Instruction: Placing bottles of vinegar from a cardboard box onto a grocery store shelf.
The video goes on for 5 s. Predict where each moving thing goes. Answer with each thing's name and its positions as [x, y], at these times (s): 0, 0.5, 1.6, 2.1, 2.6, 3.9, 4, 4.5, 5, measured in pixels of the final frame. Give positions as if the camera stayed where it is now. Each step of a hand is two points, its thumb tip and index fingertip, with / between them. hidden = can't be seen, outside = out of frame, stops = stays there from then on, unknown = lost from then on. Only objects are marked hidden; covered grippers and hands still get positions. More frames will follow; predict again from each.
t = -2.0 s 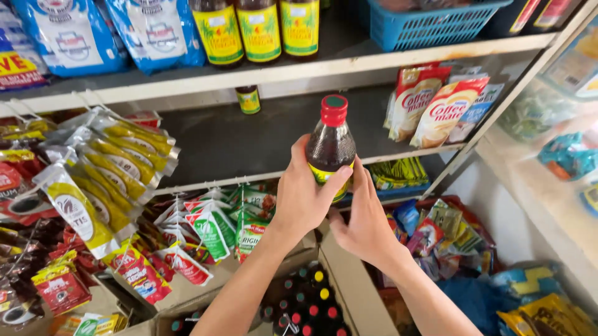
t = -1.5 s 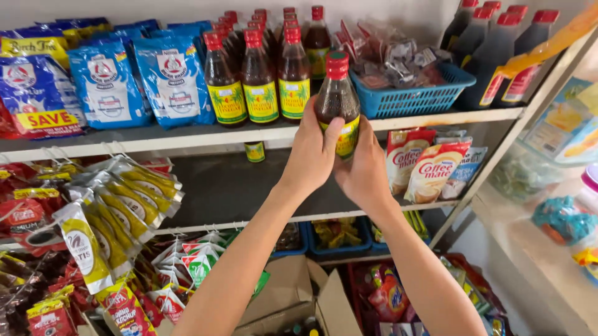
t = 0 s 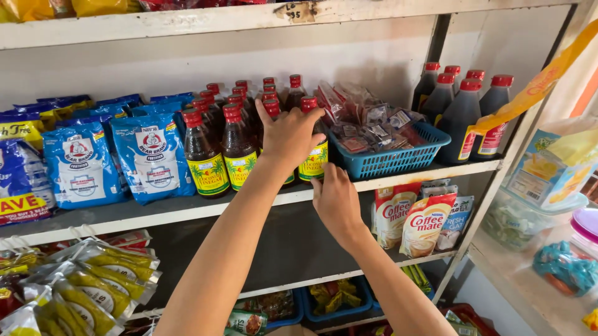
vinegar bottle with yellow label and red cap: [313, 142] [306, 137] [297, 115] [291, 110] [294, 107] [292, 133] stops
left hand: [321, 139]/[318, 112] [309, 128]/[317, 126] [303, 110]/[301, 108] [298, 104]/[297, 100] [309, 115]/[305, 100] [292, 204]/[300, 176] [293, 222]/[297, 194] outside outside
right hand: [313, 180]/[325, 165] [314, 187]/[303, 179] [289, 181]/[297, 167] [293, 179]/[298, 162] [294, 169]/[297, 151] [286, 201]/[298, 170] [283, 217]/[299, 188] outside outside

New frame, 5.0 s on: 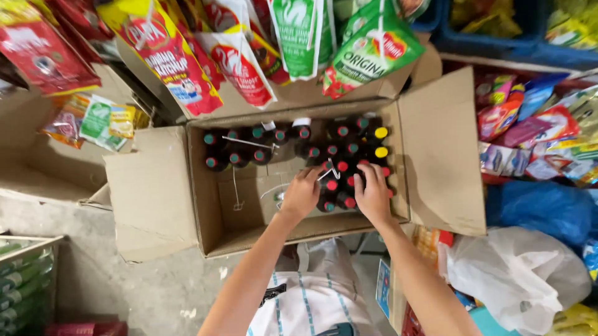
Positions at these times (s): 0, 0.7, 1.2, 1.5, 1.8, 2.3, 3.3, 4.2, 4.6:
vinegar bottle with yellow label and red cap: [327, 203] [329, 205] [318, 208] [334, 206] [419, 203] outside hidden hidden hidden
left hand: [314, 185]/[322, 168] [311, 215]/[320, 195] [300, 213]/[315, 191] [321, 192]/[337, 185] [403, 237]/[434, 176] unknown
right hand: [356, 176]/[360, 167] [327, 215]/[332, 207] [321, 218]/[326, 213] [339, 232]/[342, 219] [485, 237]/[497, 196] unknown

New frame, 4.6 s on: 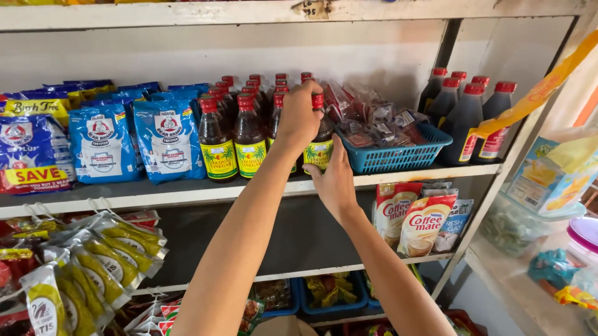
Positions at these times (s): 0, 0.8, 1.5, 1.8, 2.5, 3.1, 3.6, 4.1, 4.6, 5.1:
vinegar bottle with yellow label and red cap: [318, 138] [311, 131] [309, 127] [310, 128] [312, 123] [298, 141] stops
left hand: [320, 113]/[320, 88] [312, 109]/[313, 89] [301, 110]/[307, 95] [302, 104]/[306, 98] [312, 108]/[317, 75] [288, 241]/[291, 213] outside outside outside outside
right hand: [305, 166]/[338, 134] [306, 159]/[316, 157] [306, 157]/[313, 155] [311, 157]/[313, 153] [314, 150]/[314, 144] [289, 262]/[289, 245] outside outside outside outside

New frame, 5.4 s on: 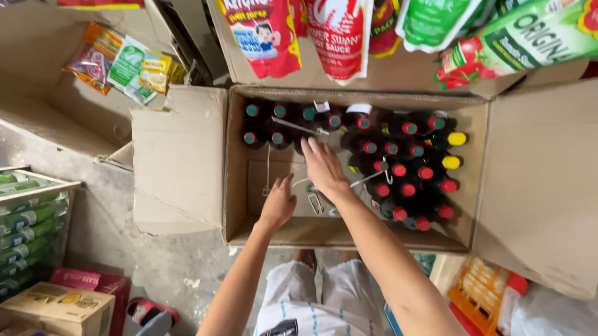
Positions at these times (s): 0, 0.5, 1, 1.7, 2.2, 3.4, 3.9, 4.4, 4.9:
vinegar bottle with yellow label and red cap: [303, 146] [305, 155] [315, 175] outside hidden hidden hidden hidden hidden
left hand: [292, 196]/[290, 171] [287, 188]/[281, 168] [292, 161]/[312, 151] outside unknown
right hand: [310, 158]/[304, 140] [315, 165]/[306, 152] [317, 169]/[312, 146] unknown

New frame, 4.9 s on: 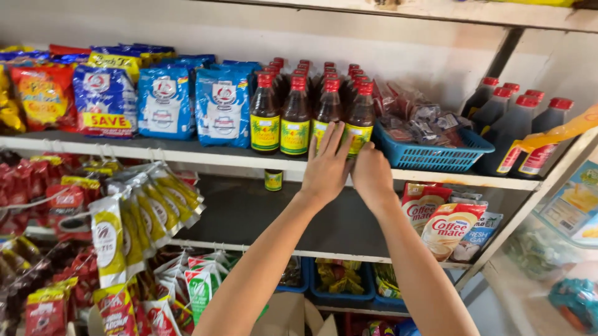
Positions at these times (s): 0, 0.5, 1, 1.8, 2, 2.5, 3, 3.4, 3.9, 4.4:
vinegar bottle with yellow label and red cap: outside outside outside outside outside outside outside outside outside [256, 240]
left hand: [350, 162]/[350, 132] [298, 241]/[300, 216] outside outside outside outside outside outside [210, 333]/[215, 310] [244, 254]/[234, 221]
right hand: [358, 159]/[368, 151] [306, 223]/[308, 222] outside outside outside outside outside outside outside/[235, 331] [234, 256]/[255, 226]

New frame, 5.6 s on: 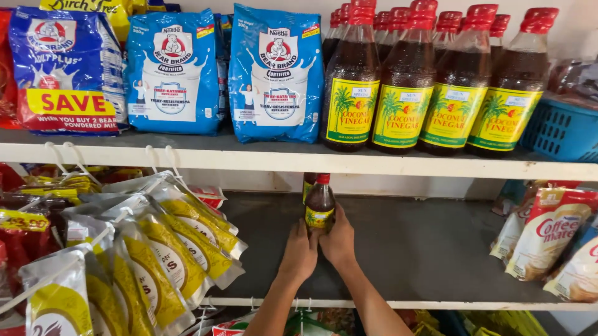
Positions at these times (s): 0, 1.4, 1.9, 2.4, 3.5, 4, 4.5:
vinegar bottle with yellow label and red cap: [320, 203] [320, 197] [317, 189] [317, 189] hidden hidden hidden
left hand: [315, 232]/[301, 218] [318, 239]/[302, 212] [320, 251]/[322, 242] outside outside outside outside
right hand: [318, 227]/[331, 200] [319, 226]/[330, 213] [343, 250]/[333, 242] outside outside outside outside

